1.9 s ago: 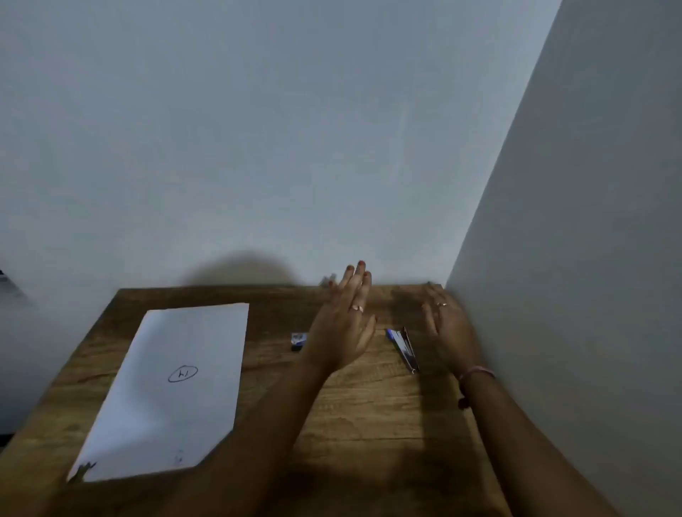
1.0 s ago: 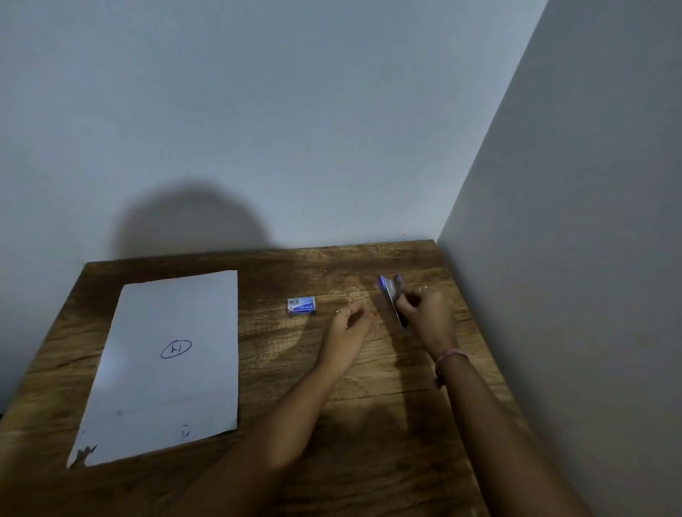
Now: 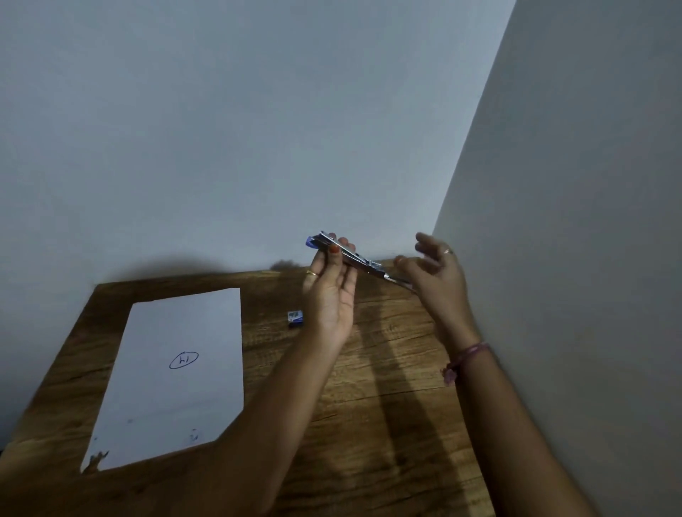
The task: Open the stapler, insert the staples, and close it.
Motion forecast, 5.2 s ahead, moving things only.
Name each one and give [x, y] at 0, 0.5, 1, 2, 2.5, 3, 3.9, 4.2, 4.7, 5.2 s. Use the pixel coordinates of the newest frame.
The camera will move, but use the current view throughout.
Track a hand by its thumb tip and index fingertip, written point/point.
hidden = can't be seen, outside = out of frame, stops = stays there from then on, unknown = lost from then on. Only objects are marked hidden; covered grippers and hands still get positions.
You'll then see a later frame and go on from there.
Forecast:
blue and silver stapler: [360, 262] [374, 280] [371, 285] [366, 292] [366, 295] [366, 309] [355, 322] [351, 319] [358, 325] [357, 333]
left hand: [341, 252]/[339, 237] [359, 250]/[365, 236] [347, 244]/[357, 241] [371, 276]/[387, 273] [371, 276]/[384, 277] [371, 290]/[383, 294] [357, 303]/[366, 303] [355, 300]/[362, 303] [363, 306]/[371, 308] [361, 313]/[369, 320]
right hand: [399, 257]/[412, 239] [363, 248]/[363, 245] [355, 254]/[357, 250] [389, 241]/[384, 228] [394, 246]/[385, 242] [382, 268]/[377, 267] [364, 313]/[362, 302] [376, 306]/[364, 293] [386, 291]/[379, 277] [390, 298]/[377, 287]

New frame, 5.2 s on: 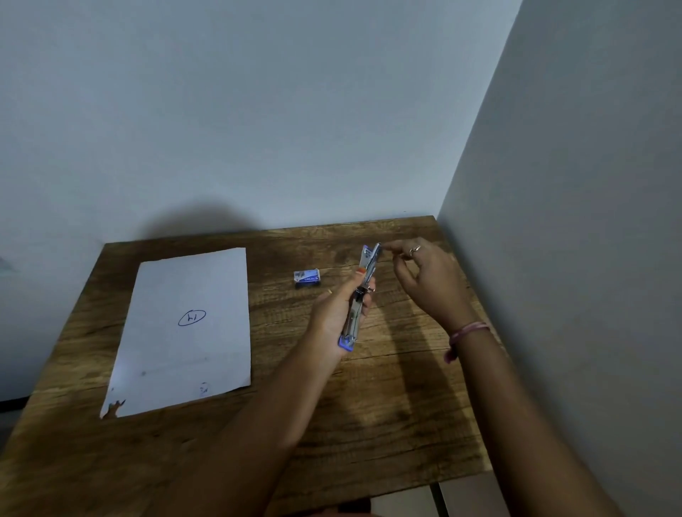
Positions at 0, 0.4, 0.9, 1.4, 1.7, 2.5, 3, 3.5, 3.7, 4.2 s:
blue and silver stapler: [360, 293] [361, 294] [358, 286] [363, 258] [363, 256] [358, 283] [362, 284] [357, 289] [356, 289] [359, 296]
left hand: [366, 273]/[374, 280] [366, 275]/[373, 281] [364, 268]/[370, 271] [362, 267]/[360, 252] [362, 267]/[360, 249] [363, 260]/[375, 264] [371, 263]/[381, 265] [365, 269]/[374, 276] [363, 269]/[371, 276] [366, 276]/[375, 285]
right hand: [398, 258]/[384, 246] [404, 263]/[387, 248] [408, 269]/[389, 248] [420, 259]/[410, 236] [408, 272]/[392, 226] [411, 243]/[409, 203] [393, 241]/[390, 229] [398, 252]/[386, 238] [400, 254]/[387, 239] [407, 264]/[390, 251]

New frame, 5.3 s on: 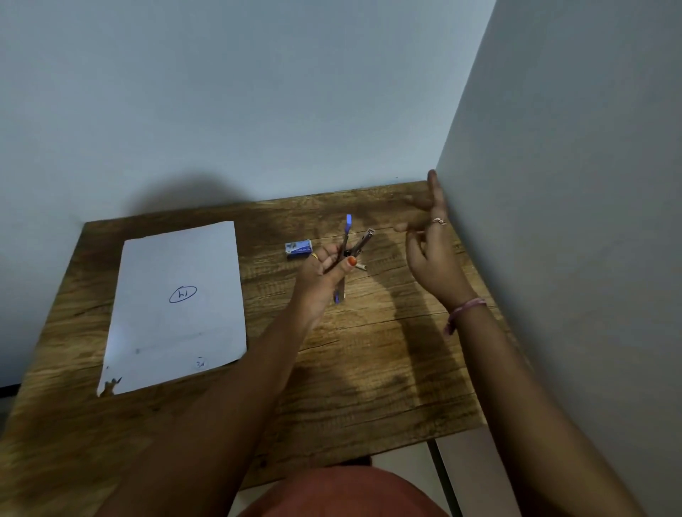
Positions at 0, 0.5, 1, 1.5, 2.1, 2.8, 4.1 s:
blue and silver stapler: [347, 254] [346, 254] [347, 238] [348, 260] [330, 263] [347, 262] [351, 265]
left hand: [353, 260]/[353, 249] [354, 260]/[353, 245] [345, 251]/[341, 237] [341, 270]/[337, 259] [343, 250]/[349, 256] [357, 245]/[368, 248] [361, 246]/[371, 252]
right hand: [412, 235]/[418, 178] [408, 242]/[381, 191] [379, 269]/[366, 223] [398, 268]/[421, 220] [412, 246]/[435, 201] [375, 222]/[376, 210] [394, 225]/[383, 212]

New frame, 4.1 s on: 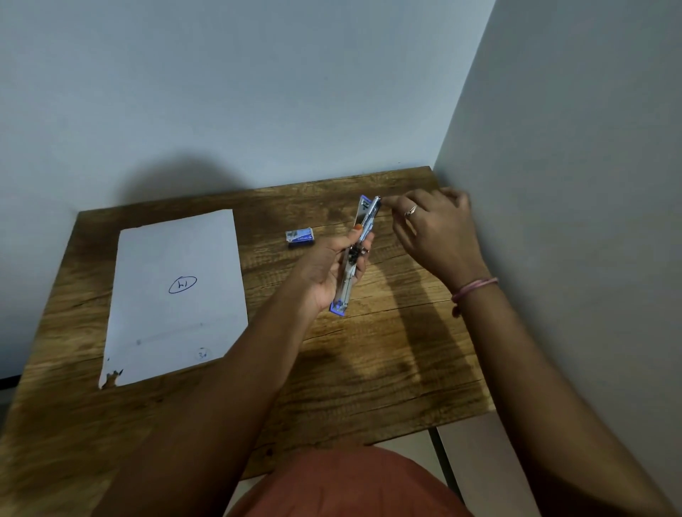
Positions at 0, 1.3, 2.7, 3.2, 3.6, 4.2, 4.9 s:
blue and silver stapler: [355, 253] [356, 256] [349, 264] [350, 267] [352, 266] stops
left hand: [364, 234]/[374, 240] [368, 235]/[377, 241] [358, 244]/[368, 251] [363, 248]/[371, 255] [364, 246]/[372, 254] [366, 244]/[372, 253] [360, 244]/[367, 248]
right hand: [398, 212]/[387, 198] [406, 216]/[386, 200] [398, 237]/[374, 219] [390, 244]/[378, 227] [381, 233]/[380, 225] [383, 226]/[382, 223] [383, 223]/[378, 216]

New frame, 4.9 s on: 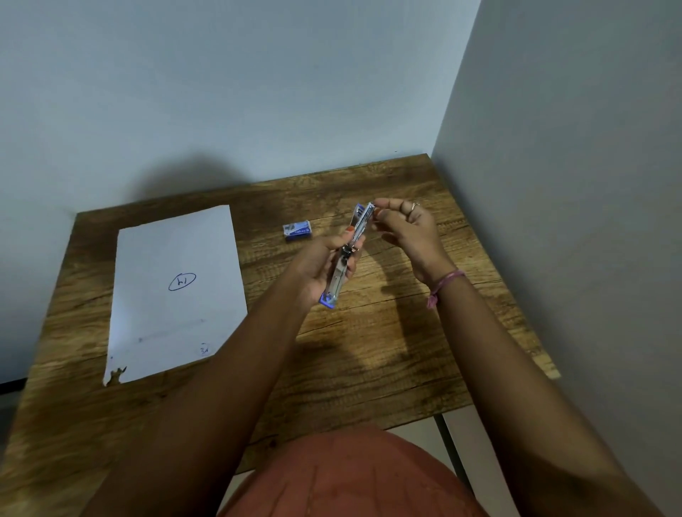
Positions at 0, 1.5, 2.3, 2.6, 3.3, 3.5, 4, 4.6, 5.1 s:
blue and silver stapler: [346, 253] [343, 263] [343, 265] [346, 267] [343, 264] [341, 263] [343, 264] stops
left hand: [356, 234]/[364, 238] [351, 244]/[358, 248] [350, 246]/[359, 249] [353, 246]/[361, 249] [351, 245]/[358, 248] [349, 243]/[356, 247] [350, 245]/[357, 249] [352, 245]/[361, 251] [349, 251]/[358, 259]
right hand: [379, 213]/[374, 205] [386, 236]/[382, 191] [380, 246]/[370, 209] [383, 239]/[379, 194] [385, 236]/[372, 198] [387, 232]/[372, 199] [384, 238]/[368, 200] [385, 239]/[375, 200] [388, 243]/[380, 206]

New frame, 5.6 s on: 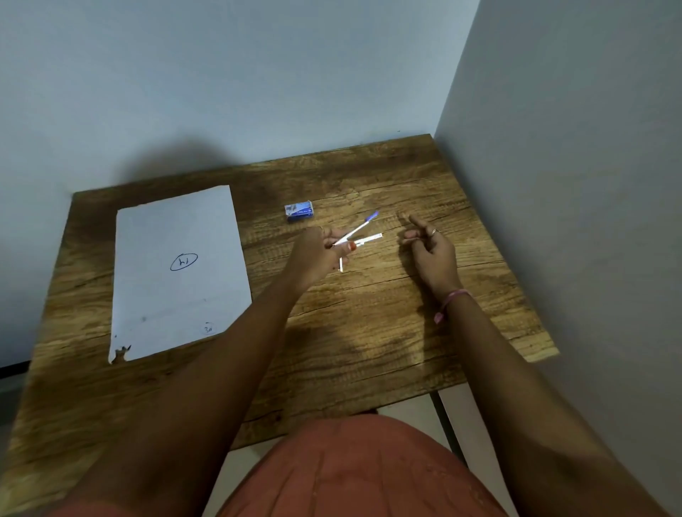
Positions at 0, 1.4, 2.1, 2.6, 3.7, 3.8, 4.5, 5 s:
blue and silver stapler: [350, 241] [340, 255] [339, 243] [380, 208] [377, 220] [377, 220] [371, 218] [371, 218]
small blue staple box: [298, 210] [298, 210] [298, 210] [298, 210] [298, 210] [298, 210] [310, 228] [311, 245]
left hand: [352, 246]/[348, 237] [347, 240]/[357, 242] [337, 228]/[345, 244] [283, 220]/[290, 221] [280, 225]/[287, 226] [284, 225]/[284, 219] [306, 235]/[300, 221] [311, 254]/[306, 234]
right hand: [415, 241]/[409, 219] [382, 214]/[373, 205] [380, 209]/[375, 208] [420, 220]/[421, 219] [409, 245]/[418, 242] [408, 248]/[417, 246] [327, 227]/[327, 222] [307, 246]/[325, 246]

